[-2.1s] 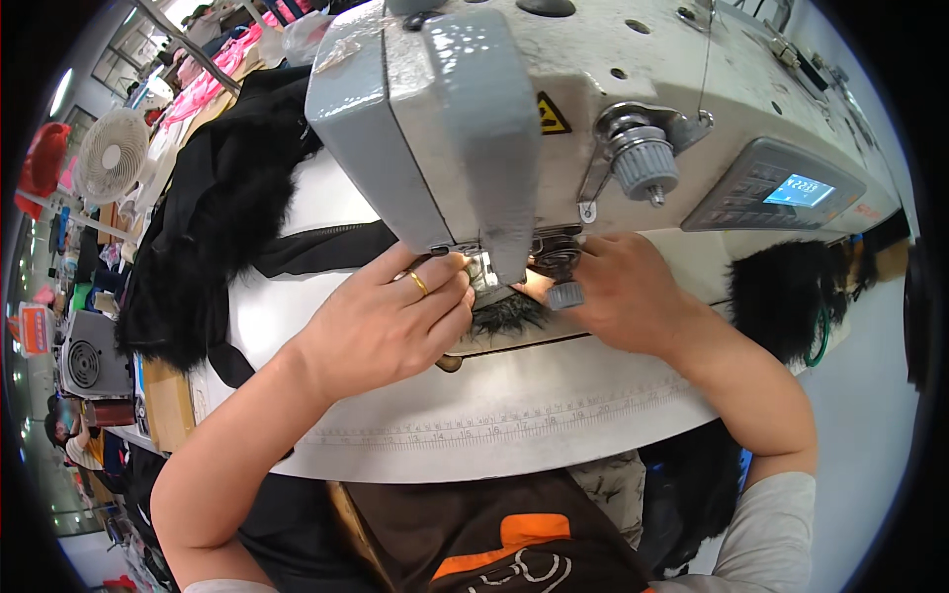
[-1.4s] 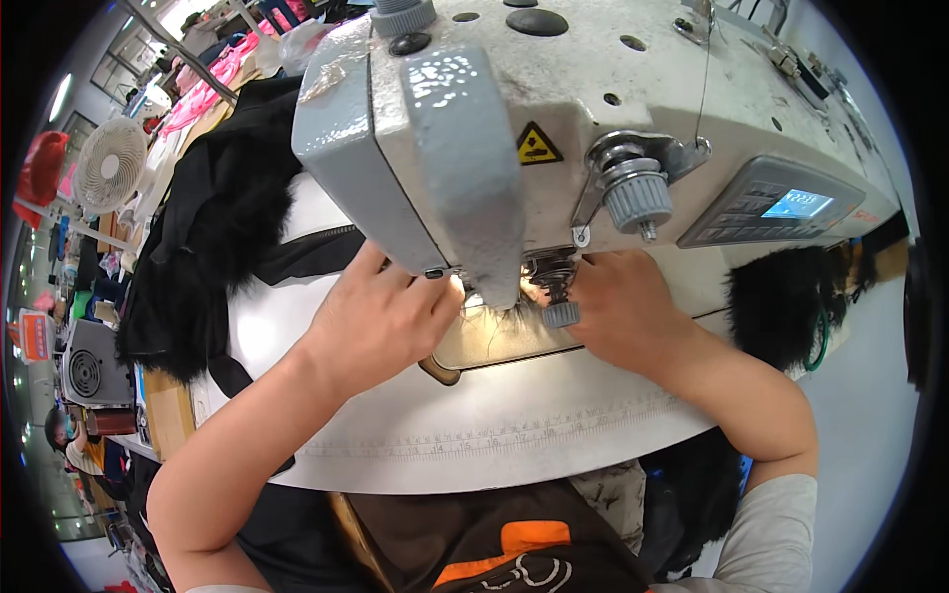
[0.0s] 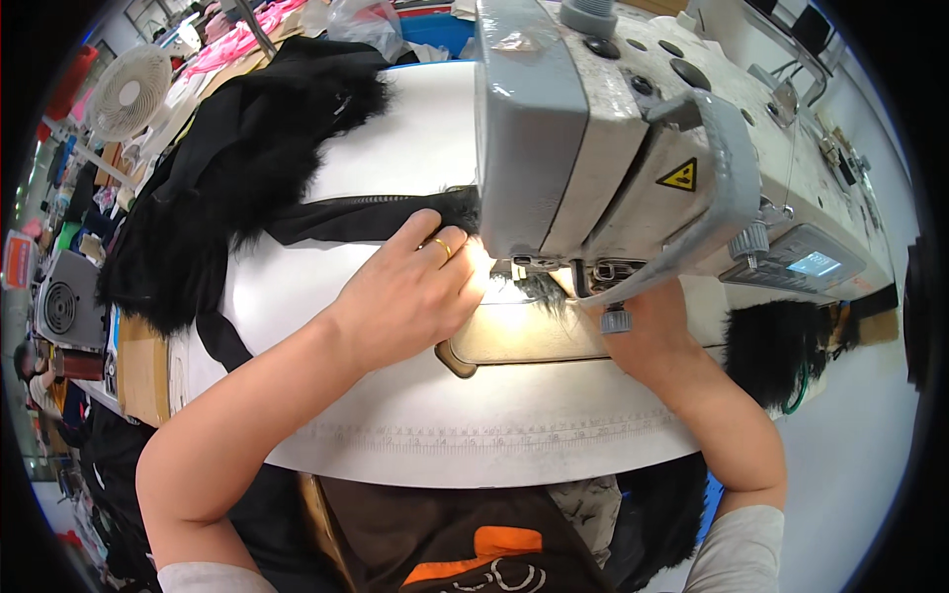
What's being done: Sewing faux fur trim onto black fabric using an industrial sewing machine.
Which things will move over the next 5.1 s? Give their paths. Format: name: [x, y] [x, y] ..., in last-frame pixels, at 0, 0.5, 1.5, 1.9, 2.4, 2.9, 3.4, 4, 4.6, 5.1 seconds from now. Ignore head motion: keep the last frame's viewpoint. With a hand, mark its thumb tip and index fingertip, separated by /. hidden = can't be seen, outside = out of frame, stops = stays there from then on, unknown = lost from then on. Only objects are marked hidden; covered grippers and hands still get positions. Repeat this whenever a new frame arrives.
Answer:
black fur-trimmed garment with straps: [237, 178] [235, 183] [257, 169] [256, 169] [255, 168] [252, 168] [243, 173] [242, 172] [251, 172] [255, 167]
black faux fur piece: [534, 285] [545, 281] [517, 324] [514, 314] [518, 319] [523, 302] [523, 288] [517, 288] [512, 328] [528, 330]
left hand: [442, 296]/[437, 296] [446, 294]/[453, 282] [447, 324]/[468, 302] [441, 311]/[446, 305] [455, 321]/[462, 303] [447, 304]/[452, 309] [458, 284]/[459, 285] [456, 290]/[454, 287] [479, 333]/[482, 306] [464, 340]/[479, 313]
right hand: [592, 301]/[596, 305] [590, 287]/[589, 288] [570, 320]/[569, 303] [579, 318]/[578, 304] [586, 313]/[577, 301] [593, 295]/[588, 284] [596, 294]/[590, 286] [596, 292]/[585, 269] [550, 343]/[528, 321] [582, 320]/[571, 307]

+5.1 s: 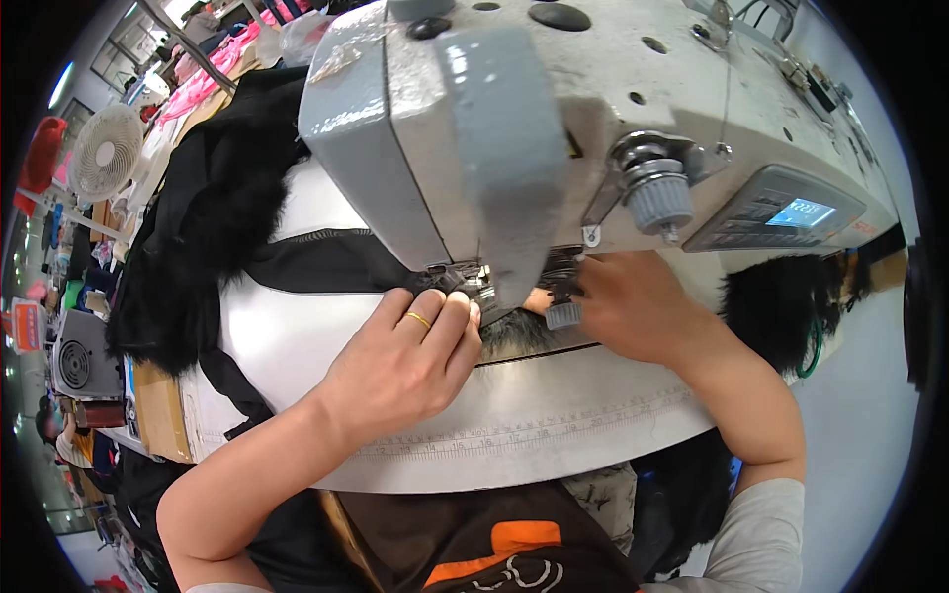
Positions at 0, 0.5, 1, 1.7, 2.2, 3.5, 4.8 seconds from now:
black faux fur piece: [507, 326] [503, 305] [507, 296] [503, 284] [496, 305] [493, 309] [513, 291]
left hand: [445, 344]/[456, 316] [423, 308]/[427, 313] [423, 307]/[426, 314] [421, 297]/[422, 307] [454, 343]/[457, 318] [437, 316]/[444, 307] [435, 301]/[429, 305]
right hand: [564, 308]/[549, 296] [572, 288]/[572, 281] [570, 290]/[571, 280] [576, 274]/[571, 271] [539, 322]/[523, 292] [555, 296]/[563, 291] [589, 280]/[586, 277]

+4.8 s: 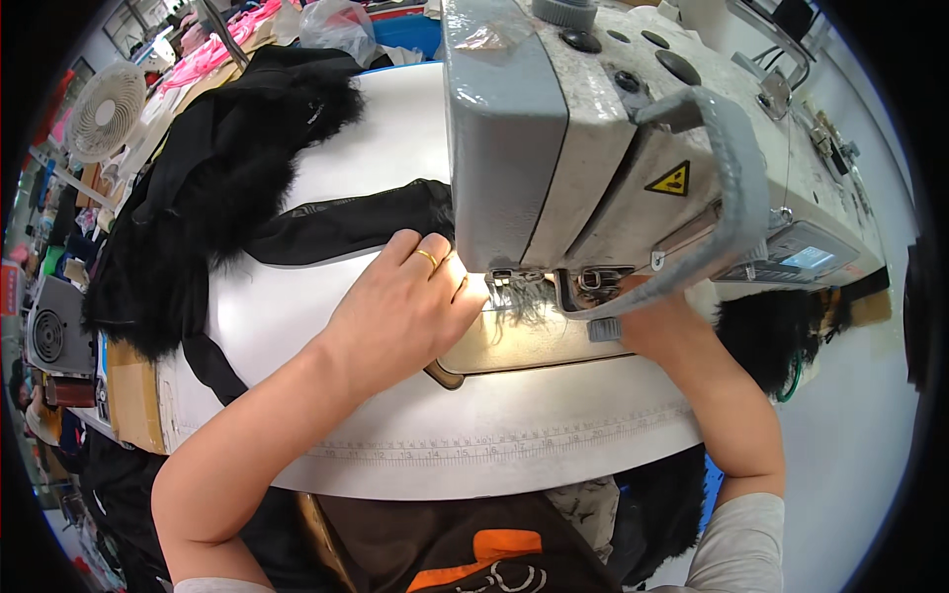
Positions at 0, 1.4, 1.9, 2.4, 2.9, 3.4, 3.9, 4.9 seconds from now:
black fur-trimmed garment with straps: [220, 193] [167, 267] [179, 245] [197, 222] [187, 244] [192, 248] [163, 271] [150, 295]
black faux fur piece: [519, 299] [426, 431] [290, 470] [312, 476] [321, 457] [313, 463] [316, 439] hidden
black faux fur piece: [765, 338] [765, 338] [765, 338] [772, 336] [609, 375] [588, 350] [563, 409] [389, 467]
left hand: [440, 303]/[435, 306] [391, 479]/[399, 450] [257, 495]/[254, 462] [306, 496]/[299, 460] [309, 487]/[303, 463] [313, 488]/[292, 457] [305, 451]/[313, 438] [425, 383]/[409, 398]
right hand: [591, 295]/[588, 292] [463, 442]/[455, 412] [418, 551]/[411, 537] [772, 337]/[772, 335] [652, 414]/[638, 393] [554, 377]/[561, 352] [549, 419]/[543, 389] [400, 490]/[442, 473]

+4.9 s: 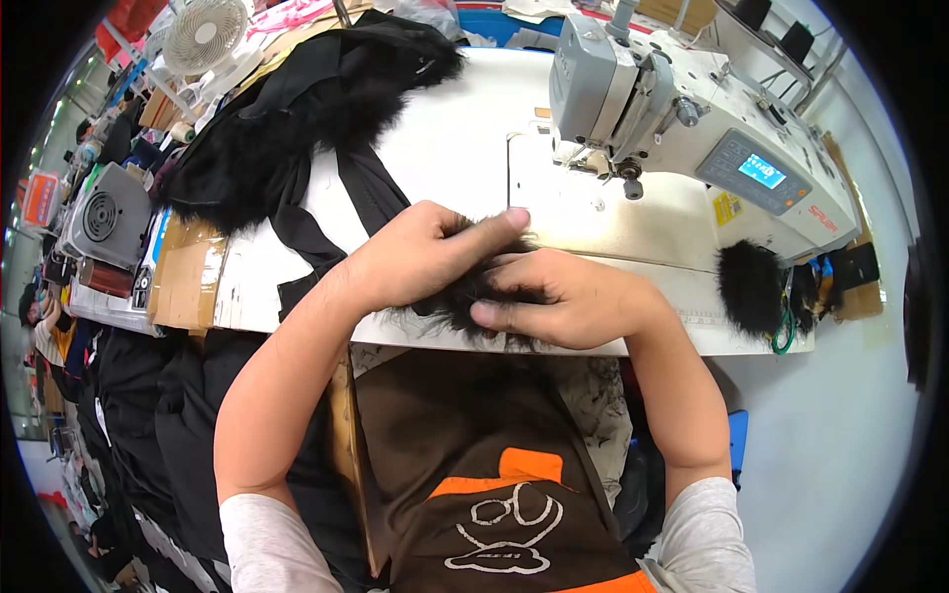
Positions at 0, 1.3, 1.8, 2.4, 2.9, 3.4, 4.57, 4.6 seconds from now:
black fur-trimmed garment with straps: [304, 133] [307, 119] [314, 110] [322, 113] [332, 114] [336, 111] [365, 91] [366, 89]
black faux fur piece: [477, 289] [462, 261] [452, 239] [449, 251] [465, 260] [455, 283] [519, 214] [521, 213]
left hand: [521, 218]/[484, 267] [445, 280]/[433, 269] [455, 188]/[435, 211] [464, 224]/[437, 247] [450, 281]/[455, 259] [393, 321]/[428, 298] [478, 268]/[512, 240] [476, 266]/[515, 234]
right hand: [477, 320]/[507, 321] [496, 308]/[483, 286] [496, 311]/[474, 286] [491, 287]/[483, 270] [475, 277]/[488, 233] [488, 314]/[479, 293] [559, 270]/[538, 252] [562, 266]/[540, 247]

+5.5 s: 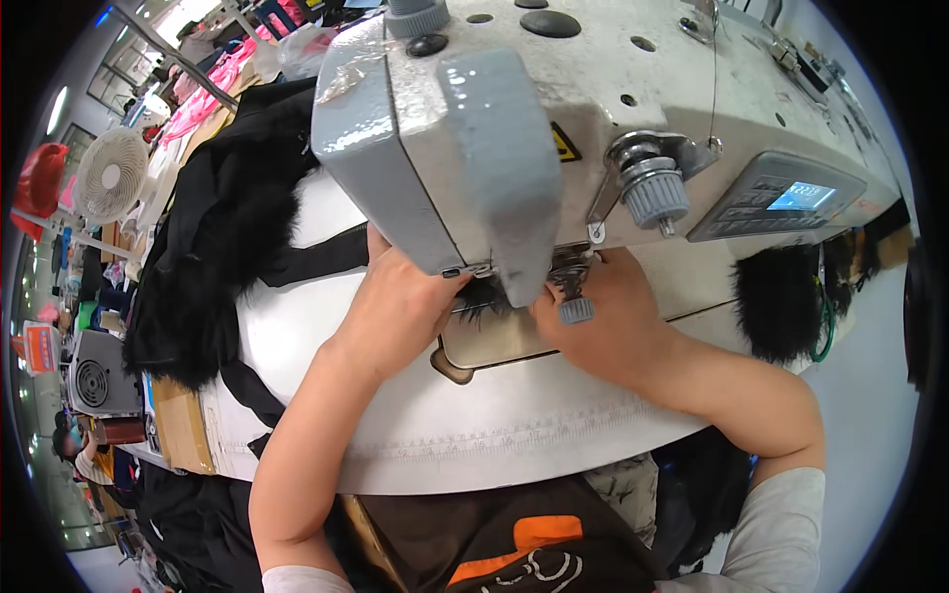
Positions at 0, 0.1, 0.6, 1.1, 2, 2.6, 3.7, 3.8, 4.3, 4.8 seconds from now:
black faux fur piece: [483, 299] [491, 300] [503, 321] [509, 325] [508, 319] [503, 318] [498, 315] [501, 316] [506, 313] [507, 301]
left hand: [436, 299]/[469, 273] [447, 304]/[472, 282] [471, 350]/[478, 323] [462, 336]/[476, 301] [469, 342]/[480, 313] [478, 334]/[474, 318] [457, 330]/[472, 300] [461, 340]/[483, 304] [444, 332]/[480, 298] [448, 323]/[479, 292]
right hand: [544, 291]/[546, 297] [546, 294]/[545, 291] [555, 342]/[555, 327] [565, 340]/[554, 311] [537, 320]/[535, 308] [539, 327]/[521, 309] [547, 323]/[528, 306] [543, 324]/[525, 308] [580, 315]/[575, 308] [589, 295]/[556, 290]

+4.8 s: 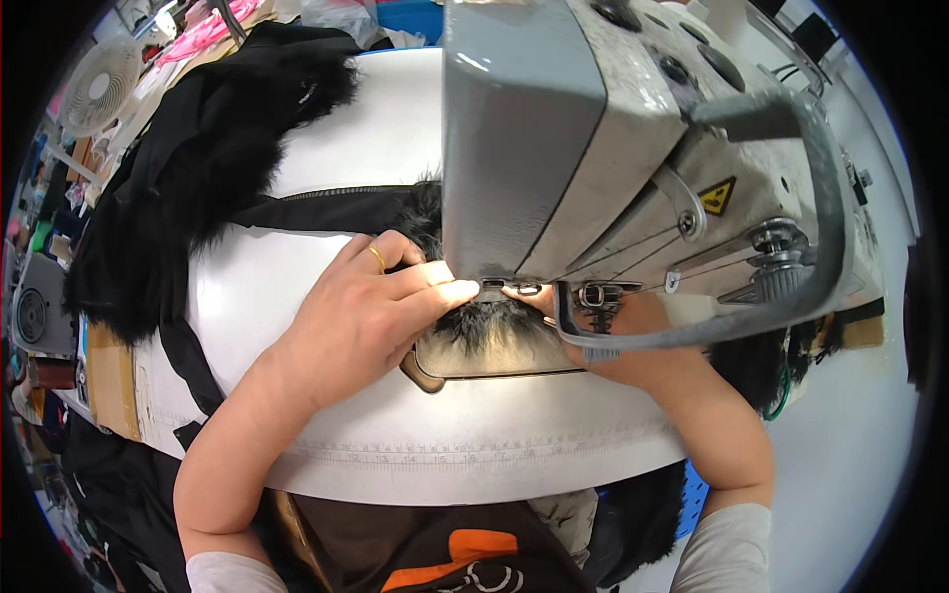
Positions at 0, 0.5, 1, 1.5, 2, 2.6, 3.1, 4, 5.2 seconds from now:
black fur-trimmed garment with straps: [205, 170] [199, 177] [196, 180] [196, 182] [199, 178] [206, 169] [203, 166] [177, 179] [204, 165]
black faux fur piece: [483, 308] [482, 302] [481, 296] [489, 297] [479, 355] [487, 324] [483, 343] [473, 326] [482, 345]
left hand: [421, 321]/[462, 295] [416, 318]/[464, 288] [422, 318]/[463, 285] [433, 296]/[442, 268] [468, 375]/[472, 341] [410, 284]/[422, 271] [422, 329]/[452, 309] [405, 311]/[423, 288] [413, 313]/[425, 306]
right hand: [563, 317]/[530, 305] [574, 325]/[532, 301] [573, 311]/[524, 285] [558, 306]/[564, 293] [524, 347]/[489, 328] [530, 318]/[536, 313] [532, 332]/[536, 319] [525, 328]/[530, 308] [541, 330]/[546, 321]

